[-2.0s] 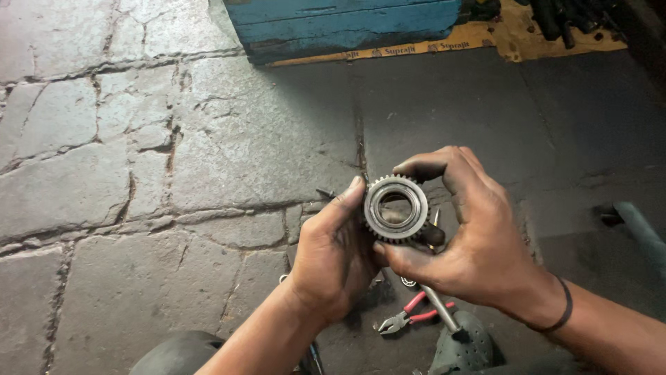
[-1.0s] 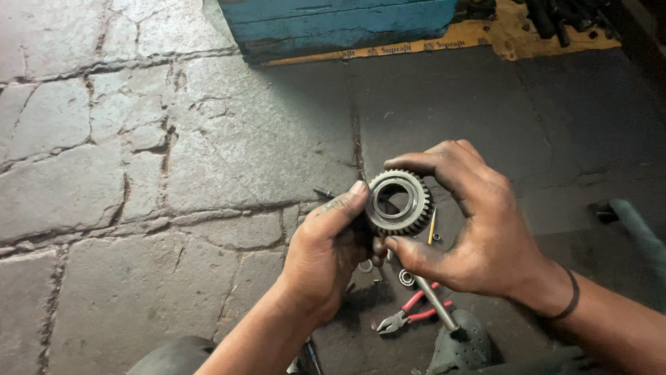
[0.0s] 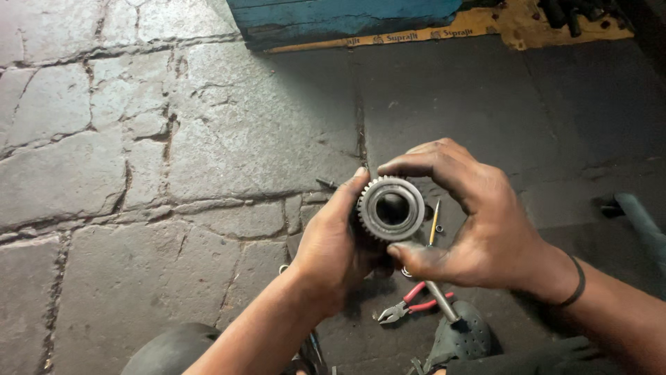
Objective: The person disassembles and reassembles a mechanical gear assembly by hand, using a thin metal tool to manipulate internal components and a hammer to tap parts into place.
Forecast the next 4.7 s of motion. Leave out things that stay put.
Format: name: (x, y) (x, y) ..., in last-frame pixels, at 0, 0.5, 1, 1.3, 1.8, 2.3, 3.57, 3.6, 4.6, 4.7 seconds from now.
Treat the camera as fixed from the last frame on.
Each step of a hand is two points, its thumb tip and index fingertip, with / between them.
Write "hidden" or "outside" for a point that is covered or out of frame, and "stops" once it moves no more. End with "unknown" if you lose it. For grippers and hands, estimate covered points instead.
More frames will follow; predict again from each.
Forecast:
steel helical gear: (390, 209) (384, 197) (387, 208) (386, 212) (389, 204) (386, 212) (383, 188) (381, 186) (367, 168) (367, 168)
left hand: (355, 174)/(402, 202) (342, 173)/(385, 189) (350, 177)/(395, 186) (353, 164)/(399, 188) (346, 168)/(393, 188) (347, 162)/(405, 178) (342, 162)/(387, 172) (341, 160)/(386, 171) (352, 164)/(370, 147) (352, 163)/(370, 146)
right hand: (396, 254)/(389, 175) (385, 257)/(389, 165) (381, 250)/(392, 174) (382, 247)/(388, 178) (366, 243)/(388, 165) (371, 236)/(380, 175) (376, 217)/(403, 159) (377, 216)/(408, 156) (379, 207)/(377, 180) (377, 208)/(375, 180)

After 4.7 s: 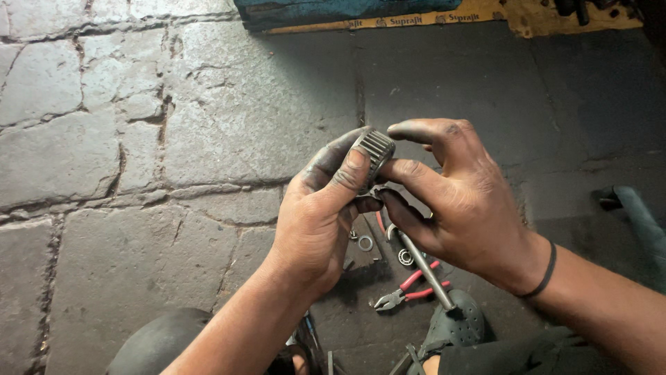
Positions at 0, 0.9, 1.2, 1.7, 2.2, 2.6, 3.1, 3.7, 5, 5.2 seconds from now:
steel helical gear: (370, 158) (371, 157) (369, 156) (351, 152) (349, 156) (350, 159) (348, 163) (362, 175) (358, 178) (354, 178)
left hand: (356, 152)/(374, 136) (359, 158)/(368, 137) (361, 156)/(366, 135) (330, 142)/(350, 128) (321, 138)/(349, 139) (318, 139)/(349, 145) (319, 138)/(353, 145) (339, 146)/(365, 161) (336, 150)/(363, 140) (329, 156)/(357, 138)
right hand: (379, 200)/(378, 171) (384, 196)/(377, 169) (382, 206)/(379, 162) (408, 197)/(391, 167) (407, 178)/(390, 177) (401, 192)/(393, 194) (409, 204)/(397, 202) (384, 310)/(423, 296) (384, 324)/(400, 304) (381, 318)/(395, 302)

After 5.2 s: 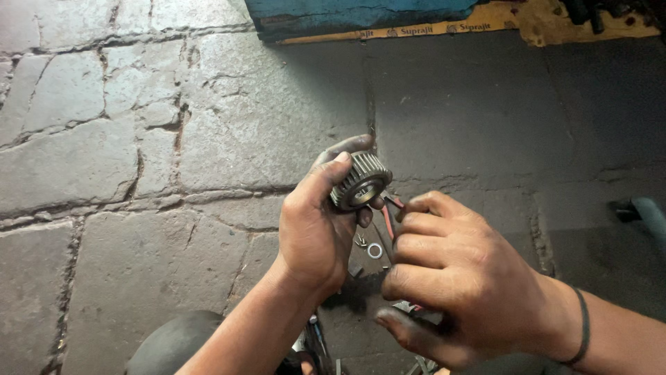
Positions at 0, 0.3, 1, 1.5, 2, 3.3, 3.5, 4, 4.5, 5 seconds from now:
steel helical gear: (361, 182) (368, 186) (391, 194) (361, 187) (350, 188) (341, 181) (334, 183) (334, 191) (274, 202) (287, 195)
left hand: (336, 160)/(365, 142) (348, 163)/(377, 142) (383, 181)/(391, 159) (337, 164)/(370, 147) (321, 167)/(365, 148) (309, 153)/(358, 145) (305, 155)/(342, 147) (304, 158)/(334, 159) (245, 169)/(286, 170) (259, 170)/(287, 169)
right hand: (386, 322)/(401, 306) (387, 328)/(398, 310) (380, 351)/(386, 323) (402, 347)/(405, 328) (387, 289)/(393, 274) (403, 213)/(412, 180) (410, 204)/(418, 187) (472, 213)/(482, 203) (488, 242)/(497, 234) (478, 238)/(482, 233)

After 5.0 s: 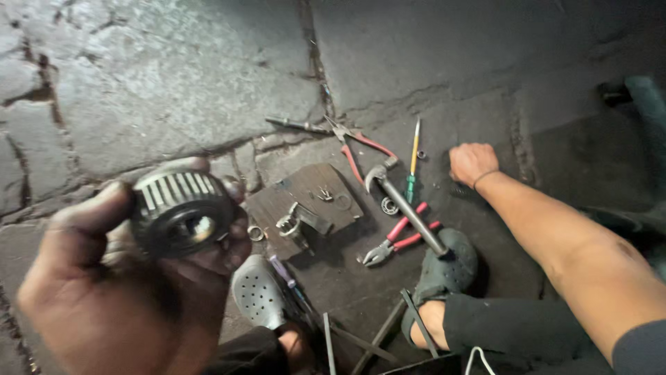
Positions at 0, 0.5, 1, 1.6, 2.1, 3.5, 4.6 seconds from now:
steel helical gear: (182, 214) (205, 212) (217, 222) (263, 221) (271, 221) (250, 216) (246, 207)
thin flat metal strip: hidden hidden hidden (479, 158) (440, 201) (426, 211) (416, 247)
left hand: (109, 195)/(174, 169) (145, 183)/(208, 164) (150, 186)/(225, 170) (203, 198)/(266, 161) (214, 202)/(279, 165) (190, 187)/(253, 161) (185, 175)/(248, 163)
right hand: (456, 168)/(460, 162) (408, 132)/(397, 123) (421, 189)/(397, 173) (370, 286)/(340, 264) (341, 273)/(313, 256) (327, 276)/(299, 252) (316, 292)/(273, 284)

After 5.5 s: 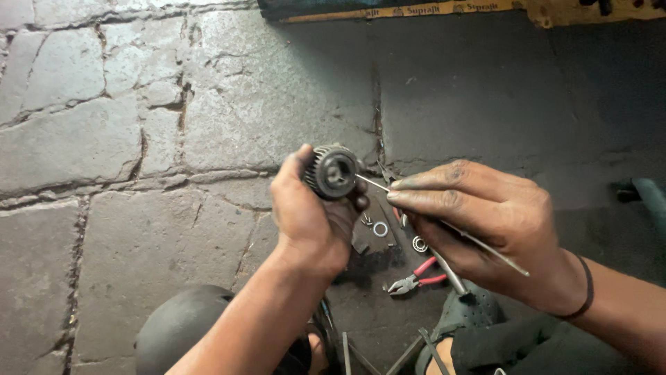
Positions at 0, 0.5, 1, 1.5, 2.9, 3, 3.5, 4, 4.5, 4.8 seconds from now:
steel helical gear: (331, 172) (292, 151) (297, 150) (334, 159) (364, 176) (364, 176) (357, 172) stops
thin flat metal strip: (443, 222) (424, 163) (420, 148) (500, 163) (460, 193) (456, 194) (441, 219) stops
left hand: (304, 148)/(337, 153) (255, 130)/(299, 133) (260, 127)/(305, 135) (299, 143)/(347, 123) (343, 155)/(369, 128) (343, 156)/(368, 130) (333, 146)/(366, 141) stops
right hand: (408, 217)/(394, 196) (406, 175)/(398, 176) (402, 159)/(399, 170) (451, 165)/(430, 156) (409, 199)/(418, 172) (408, 199)/(414, 171) (393, 212)/(397, 198) stops

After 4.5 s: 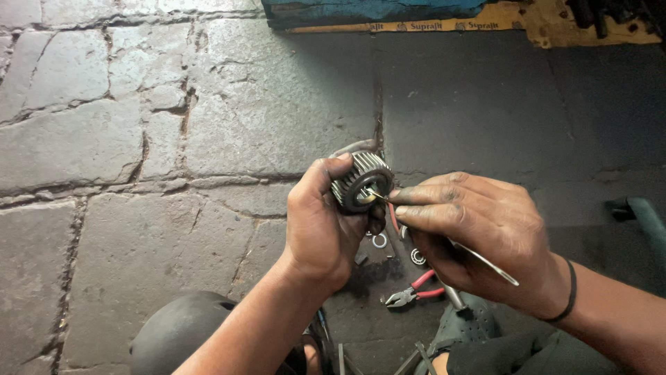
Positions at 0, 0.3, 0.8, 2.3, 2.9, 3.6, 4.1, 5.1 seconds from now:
steel helical gear: (361, 183) (360, 183) (358, 182) (365, 182) (367, 183) (370, 185) (369, 184) (378, 192)
thin flat metal strip: (444, 235) (446, 238) (457, 241) (474, 227) (472, 218) (466, 216) (469, 219) (465, 188)
left hand: (341, 156)/(372, 158) (337, 157)/(369, 157) (335, 157)/(368, 153) (343, 158)/(374, 145) (345, 159)/(375, 145) (350, 161)/(380, 144) (348, 160)/(378, 146) (364, 171)/(388, 151)
right hand: (399, 228)/(402, 214) (397, 229)/(406, 215) (405, 231)/(415, 215) (411, 220)/(428, 200) (415, 219)/(432, 201) (409, 216)/(424, 197) (411, 222)/(429, 201) (415, 203)/(433, 165)

